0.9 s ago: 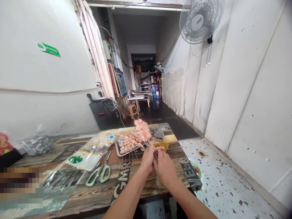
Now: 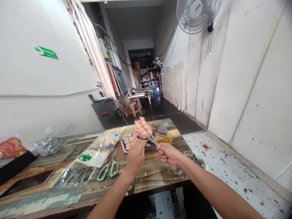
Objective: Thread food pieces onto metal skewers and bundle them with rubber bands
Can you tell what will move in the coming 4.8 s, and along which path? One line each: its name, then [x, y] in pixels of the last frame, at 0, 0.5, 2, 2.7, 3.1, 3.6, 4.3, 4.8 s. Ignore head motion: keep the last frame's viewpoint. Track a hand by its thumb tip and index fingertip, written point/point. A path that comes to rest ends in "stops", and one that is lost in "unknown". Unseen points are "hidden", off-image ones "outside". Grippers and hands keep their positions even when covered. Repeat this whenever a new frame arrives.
bunch of meat skewers: [145, 132] [138, 145] [140, 157] [141, 165] [142, 165] [138, 153] [131, 153] [135, 163]
yellow rubber band: hidden hidden [169, 143] [162, 135] [161, 134] [162, 141] [166, 136] [157, 131]
left hand: [148, 144]/[151, 142] [155, 161]/[161, 159] [156, 133]/[159, 135] [159, 133]/[162, 135] [159, 130]/[161, 135] [161, 133]/[161, 139] [159, 138]/[160, 144] [151, 125]/[154, 126]
right hand: [156, 146]/[159, 149] [157, 159]/[162, 161] [171, 145]/[170, 147] [161, 135]/[164, 136] [163, 135]/[163, 135] [164, 141]/[161, 143] [165, 143]/[169, 131] [169, 135]/[169, 143]

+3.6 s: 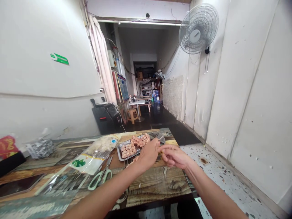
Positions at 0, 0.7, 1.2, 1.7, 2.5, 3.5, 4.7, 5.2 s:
bunch of meat skewers: [135, 161] [128, 161] [133, 169] hidden hidden [117, 155] [120, 149] [123, 156]
yellow rubber band: [159, 150] [163, 145] [155, 140] [155, 136] [156, 136] [154, 139] [147, 142] [159, 145]
left hand: [158, 142]/[158, 149] [157, 147]/[157, 153] [150, 134]/[152, 135] [150, 141]/[154, 143] [152, 139]/[154, 144] [151, 139]/[153, 141] [147, 137]/[152, 136] [158, 148]/[162, 147]
right hand: [161, 150]/[158, 153] [162, 152]/[166, 141] [166, 144]/[165, 153] [170, 120]/[157, 129] [162, 125]/[156, 130] [159, 125]/[155, 139] [152, 155]/[145, 146] [163, 147]/[162, 149]

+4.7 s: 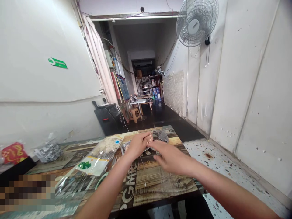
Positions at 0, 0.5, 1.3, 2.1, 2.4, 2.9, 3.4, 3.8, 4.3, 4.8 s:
bunch of meat skewers: [124, 150] [127, 156] [142, 147] [145, 139] stops
yellow rubber band: [150, 142] [162, 145] hidden hidden hidden hidden hidden hidden hidden hidden
left hand: [150, 137]/[154, 135] [161, 148]/[165, 146] [161, 161]/[165, 160] [134, 161]/[133, 167] [137, 159]/[135, 164] [135, 161]/[133, 166] [132, 164]/[129, 168] [135, 160]/[133, 164] [139, 158]/[137, 163] [136, 160]/[134, 164]
right hand: [155, 155]/[148, 146] [166, 146]/[166, 149] [163, 158]/[168, 167] [138, 160]/[142, 163] [137, 159]/[140, 163] [139, 159]/[140, 162] [142, 155]/[144, 158] [141, 156]/[141, 161] [141, 159]/[142, 162] [142, 155]/[144, 160]

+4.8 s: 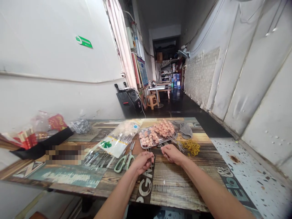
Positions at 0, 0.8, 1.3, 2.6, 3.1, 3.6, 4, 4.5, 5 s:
bunch of meat skewers: [149, 140] [150, 139] [146, 136] [150, 142] [147, 135] [149, 126] [151, 126] [152, 127] [156, 125]
left hand: [155, 152]/[152, 155] [150, 151]/[148, 155] [143, 149]/[142, 154] [158, 151]/[158, 154] [160, 146]/[160, 147] [158, 139]/[158, 146] [159, 143]/[161, 148] [161, 144]/[164, 148] [165, 138]/[164, 143]
right hand: [162, 148]/[164, 154] [162, 150]/[166, 156] [163, 146]/[166, 153] [156, 152]/[157, 158] [159, 151]/[158, 154] [156, 151]/[157, 156] [159, 155]/[160, 160] [159, 154]/[160, 158] [161, 145]/[163, 152]

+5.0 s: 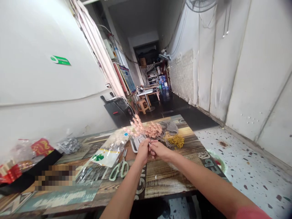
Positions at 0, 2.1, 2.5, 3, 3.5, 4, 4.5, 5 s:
bunch of meat skewers: [139, 129] [139, 167] [139, 169] [145, 169] [140, 169] [142, 172] [138, 160] [131, 155]
yellow rubber band: hidden [180, 142] [175, 139] [164, 138] [160, 141] [161, 139] [165, 141] [167, 135]
left hand: [150, 138]/[151, 143] [157, 134]/[156, 141] [161, 140]/[164, 145] [162, 137]/[165, 140] [157, 133]/[160, 137] [161, 135]/[165, 133] [166, 141]/[168, 141] [157, 136]/[163, 137]
right hand: [147, 145]/[150, 151] [181, 144]/[181, 146] [175, 138]/[174, 141] [163, 140]/[167, 143] [165, 137]/[165, 140] [160, 137]/[162, 138] [163, 140]/[169, 151] [169, 139]/[178, 131]

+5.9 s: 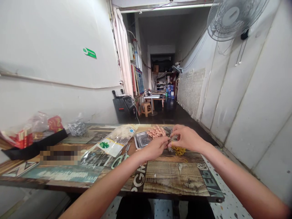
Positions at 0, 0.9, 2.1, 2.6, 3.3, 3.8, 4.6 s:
bunch of meat skewers: hidden [152, 166] hidden [159, 158] [156, 159] [133, 146] [146, 156]
yellow rubber band: [172, 139] [177, 136] [176, 138] [171, 140] [174, 136] [171, 132] [168, 126]
left hand: [168, 142]/[168, 148] [176, 143]/[172, 149] unknown
right hand: [168, 145]/[169, 140] [172, 140]/[171, 126] [173, 148]/[173, 135] [176, 141]/[179, 150] [201, 129]/[183, 127] [175, 128]/[161, 128] [193, 113]/[172, 115]

